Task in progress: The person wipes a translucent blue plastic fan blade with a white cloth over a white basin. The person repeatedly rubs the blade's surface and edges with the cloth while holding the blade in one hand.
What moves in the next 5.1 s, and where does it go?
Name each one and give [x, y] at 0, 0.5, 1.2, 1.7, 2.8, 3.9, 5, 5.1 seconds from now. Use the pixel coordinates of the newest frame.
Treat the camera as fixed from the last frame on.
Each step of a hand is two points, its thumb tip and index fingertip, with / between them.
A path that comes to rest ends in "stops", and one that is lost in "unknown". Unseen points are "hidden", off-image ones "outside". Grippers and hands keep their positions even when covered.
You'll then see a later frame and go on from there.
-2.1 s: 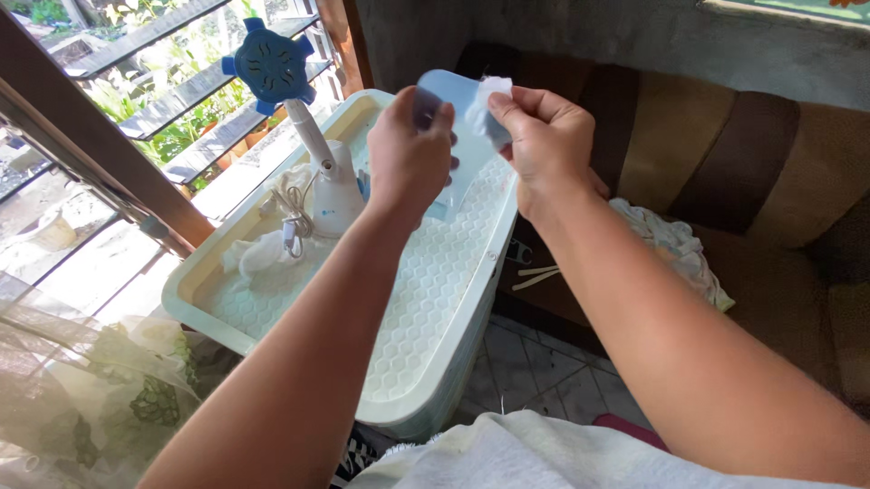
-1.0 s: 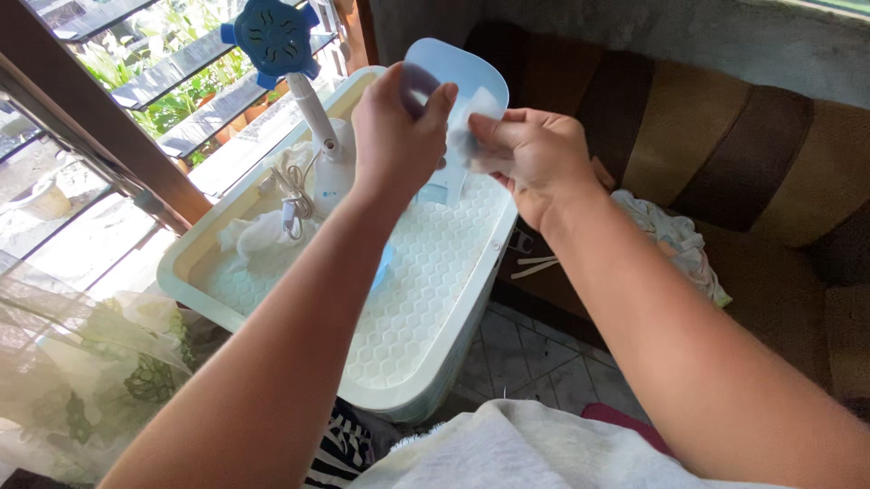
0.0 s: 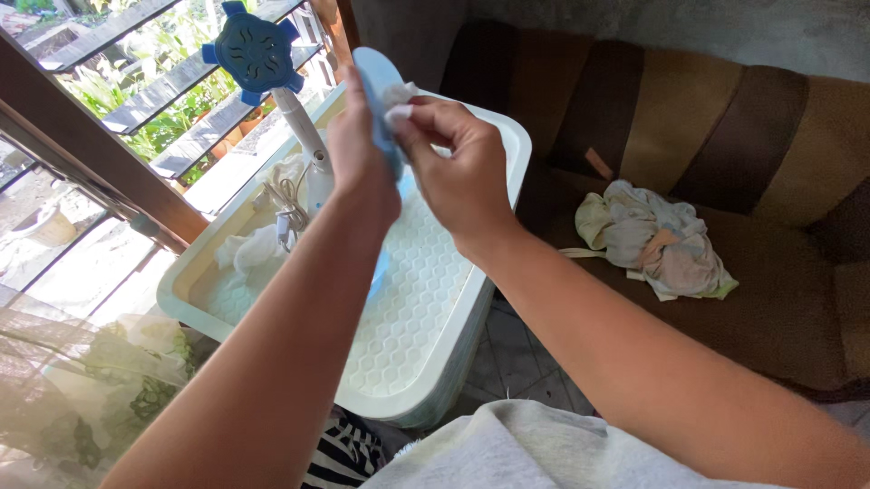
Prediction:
translucent blue fan blade: [382, 109] [371, 100] [404, 139] [341, 133] [395, 145] [342, 116] [381, 167] [384, 169]
small white wiping cloth: [398, 103] [343, 84] [365, 115] [331, 129] [419, 93] [372, 109] [373, 117] [375, 120]
left hand: [341, 69]/[393, 98] [289, 39]/[354, 63] [318, 104]/[407, 106] [235, 115]/[330, 116] [370, 121]/[436, 100] [296, 107]/[338, 89] [366, 111]/[386, 131] [363, 144]/[406, 122]
right hand: [394, 125]/[392, 114] [366, 153]/[347, 106] [359, 160]/[356, 109] [332, 222]/[329, 123] [408, 109]/[409, 95] [368, 160]/[381, 91] [377, 143]/[383, 104] [377, 155]/[393, 99]

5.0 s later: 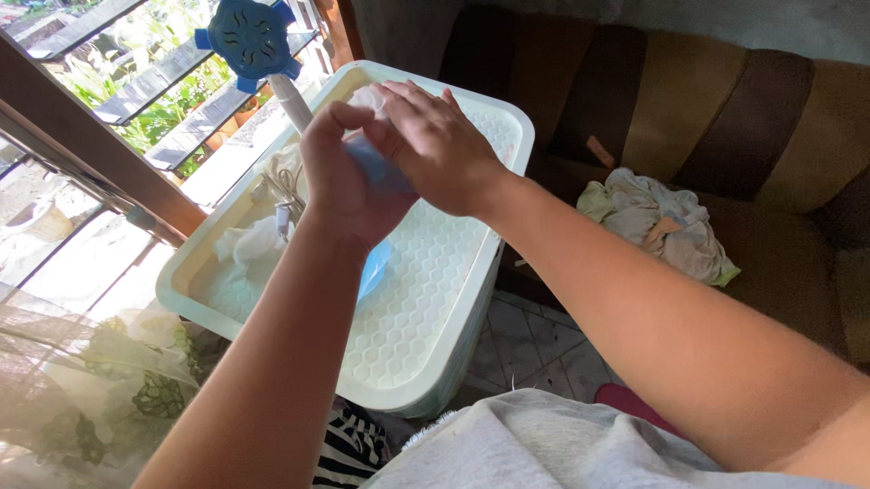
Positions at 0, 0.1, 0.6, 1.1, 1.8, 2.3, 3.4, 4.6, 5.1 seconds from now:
translucent blue fan blade: [377, 152] [380, 155] [370, 159] [424, 119] [402, 109] [436, 130] [424, 173] [408, 134] [413, 173]
small white wiping cloth: [367, 101] [369, 104] [410, 133] [480, 86] [433, 103] [470, 111] [415, 118] hidden [421, 155]
left hand: [360, 94]/[381, 115] [358, 129]/[401, 106] [326, 136]/[357, 138] [325, 83]/[419, 89] [338, 85]/[415, 77] [386, 117]/[439, 102] [419, 132]/[434, 121] [363, 111]/[376, 99] [412, 156]/[416, 175]
right hand: [372, 127]/[377, 88] [372, 140]/[388, 83] [424, 171]/[410, 132] [462, 81]/[500, 112] [433, 120]/[428, 97] [466, 113]/[464, 104] [441, 129]/[425, 113] [410, 199]/[394, 184] [438, 159]/[415, 142]

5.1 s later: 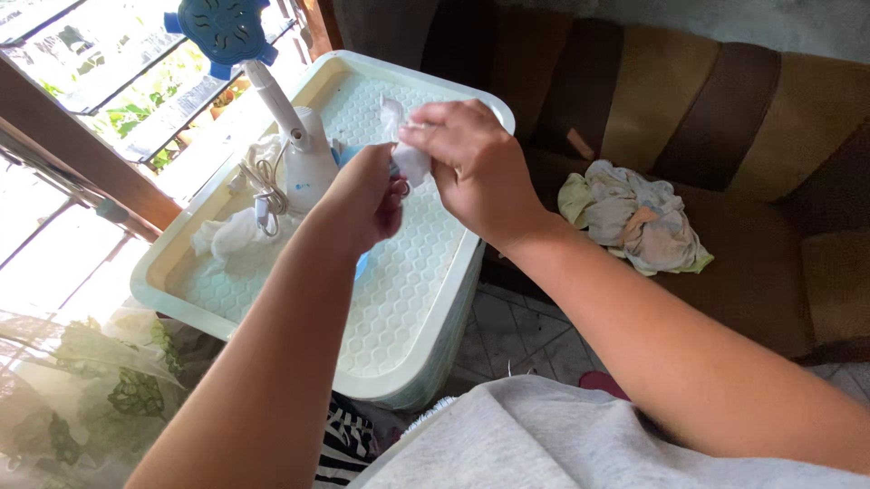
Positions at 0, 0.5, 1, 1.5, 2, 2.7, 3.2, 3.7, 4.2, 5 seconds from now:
translucent blue fan blade: [398, 166] [396, 77] [399, 52] [460, 77] [471, 122] [423, 85] [453, 82] [502, 182] [505, 153] [451, 167]
small white wiping cloth: [406, 147] [445, 127] [443, 107] [475, 118] [512, 121] [475, 139] [486, 125] [512, 142] [546, 90] [445, 116]
left hand: [398, 150]/[402, 169] [387, 107]/[406, 120] [402, 91]/[415, 115] [452, 122]/[457, 146] [455, 159]/[451, 186] [409, 98]/[439, 99] [439, 86]/[462, 114] [494, 190]/[497, 197] [477, 127]/[483, 168] [421, 65]/[425, 131]
right hand: [424, 151]/[401, 134] [431, 111]/[438, 127] [433, 118]/[430, 132] [477, 97]/[474, 127] [515, 98]/[513, 121] [476, 119]/[468, 146] [504, 97]/[489, 138] [502, 101]/[505, 150] [548, 74]/[559, 122] [437, 129]/[430, 106]

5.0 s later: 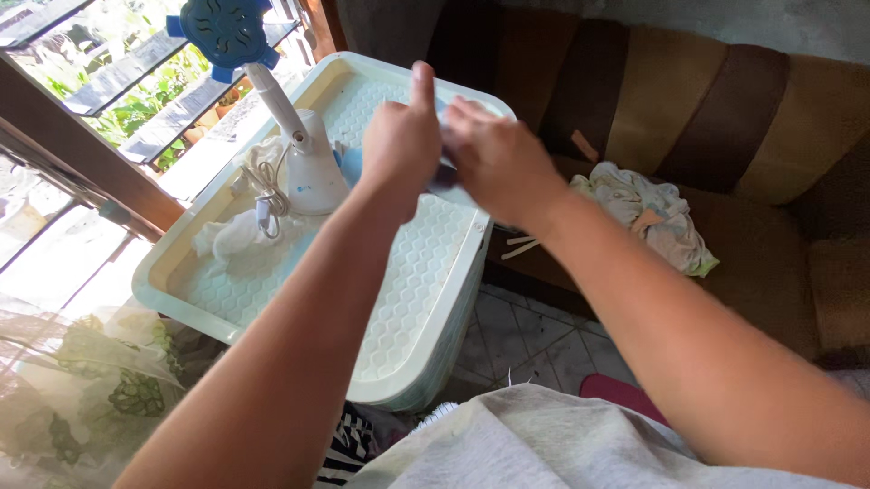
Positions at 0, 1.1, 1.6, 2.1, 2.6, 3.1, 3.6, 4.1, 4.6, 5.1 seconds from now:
translucent blue fan blade: [451, 170] [484, 166] [492, 148] [480, 145] [473, 147] [458, 149] [431, 144] [428, 154] [419, 131] [405, 130]
small white wiping cloth: [446, 120] [521, 106] [545, 88] [527, 99] [519, 97] [465, 91] [416, 121] [411, 135] [398, 123] [380, 143]
left hand: [422, 68]/[426, 134] [479, 125]/[464, 144] [473, 108]/[463, 111] [462, 140]/[497, 157] [447, 123]/[500, 101] [428, 73]/[494, 86] [380, 99]/[438, 90] [378, 114]/[440, 97] [358, 114]/[440, 104] [326, 128]/[399, 107]
right hand: [438, 133]/[431, 109] [509, 84]/[503, 97] [575, 71]/[566, 73] [528, 69]/[502, 73] [500, 93]/[506, 68] [459, 106]/[456, 78] [428, 126]/[413, 107] [417, 139]/[409, 115] [422, 144]/[411, 113] [410, 167]/[391, 142]

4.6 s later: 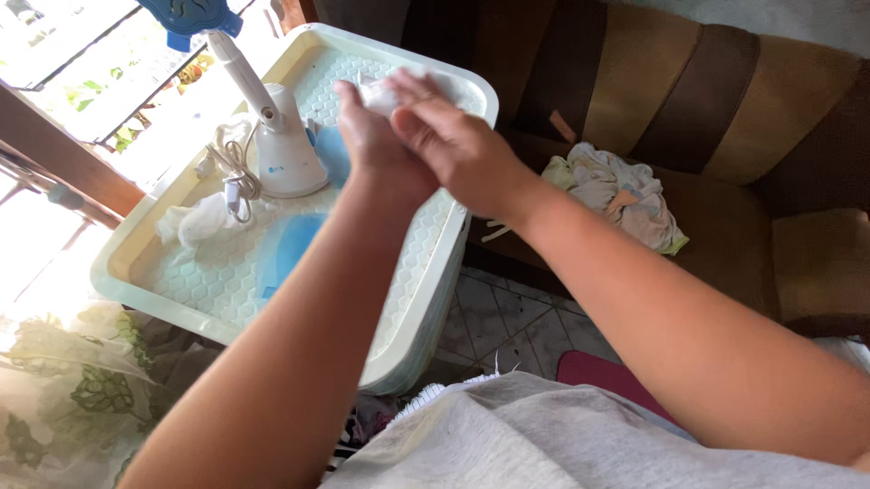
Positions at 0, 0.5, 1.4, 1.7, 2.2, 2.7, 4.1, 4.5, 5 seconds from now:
translucent blue fan blade: [402, 109] [387, 107] [395, 125] [415, 124] [422, 148] [420, 123] [384, 129] [377, 99] [404, 63]
small white wiping cloth: [381, 96] [361, 118] [368, 125] [393, 105] [470, 140] [388, 140] [398, 169] [433, 128] [437, 129]
left hand: [337, 88]/[424, 80] [302, 104]/[381, 82] [309, 82]/[388, 78] [352, 112]/[398, 158] [377, 138]/[409, 121] [352, 105]/[406, 109] [358, 117]/[376, 116] [366, 121]/[356, 112] [413, 102]/[410, 101]
right hand: [408, 117]/[394, 87] [395, 143]/[374, 118] [370, 169]/[366, 104] [426, 120]/[415, 111] [435, 128]/[446, 136] [385, 154]/[391, 125] [410, 178]/[407, 175] [434, 121]/[432, 124] [436, 133]/[435, 131]

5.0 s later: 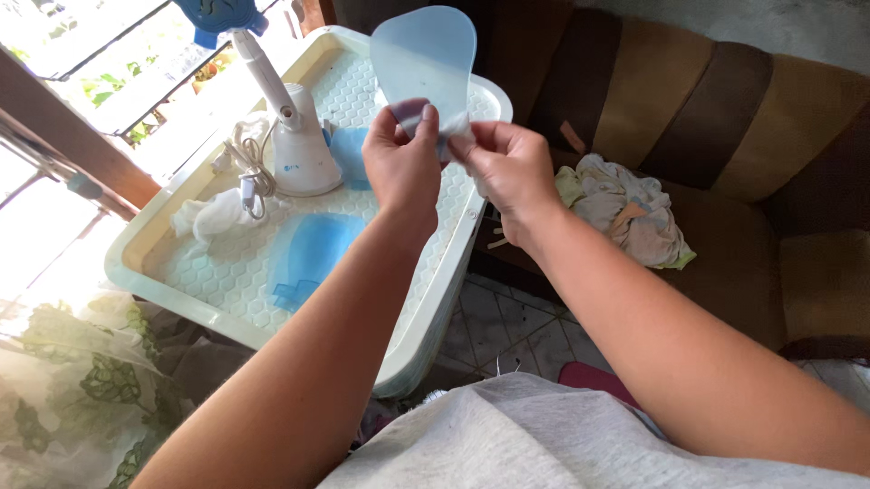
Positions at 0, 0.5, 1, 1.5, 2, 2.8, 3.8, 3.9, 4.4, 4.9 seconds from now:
translucent blue fan blade: [424, 71] [433, 64] [429, 83] [461, 148] [435, 69] [461, 105] [491, 156] [472, 138] [487, 174] [514, 102]
small white wiping cloth: [454, 136] [452, 147] [448, 159] [509, 135] [480, 116] [507, 137] [520, 138] [505, 155] [521, 147] [545, 120]
left hand: [431, 109]/[429, 107] [427, 99]/[428, 118] [422, 113]/[419, 131] [448, 173]/[438, 183] [421, 78]/[383, 99] [454, 99]/[456, 137] [487, 142]/[465, 168] [461, 111]/[453, 145] [497, 145]/[473, 173] [539, 160]/[496, 105]
right hand: [453, 139]/[452, 137] [451, 127]/[452, 132] [444, 137]/[443, 144] [503, 107]/[510, 116] [490, 88]/[483, 100] [505, 104]/[503, 120] [502, 98]/[505, 103] [490, 113]/[492, 122] [516, 99]/[519, 121] [581, 82]/[556, 106]

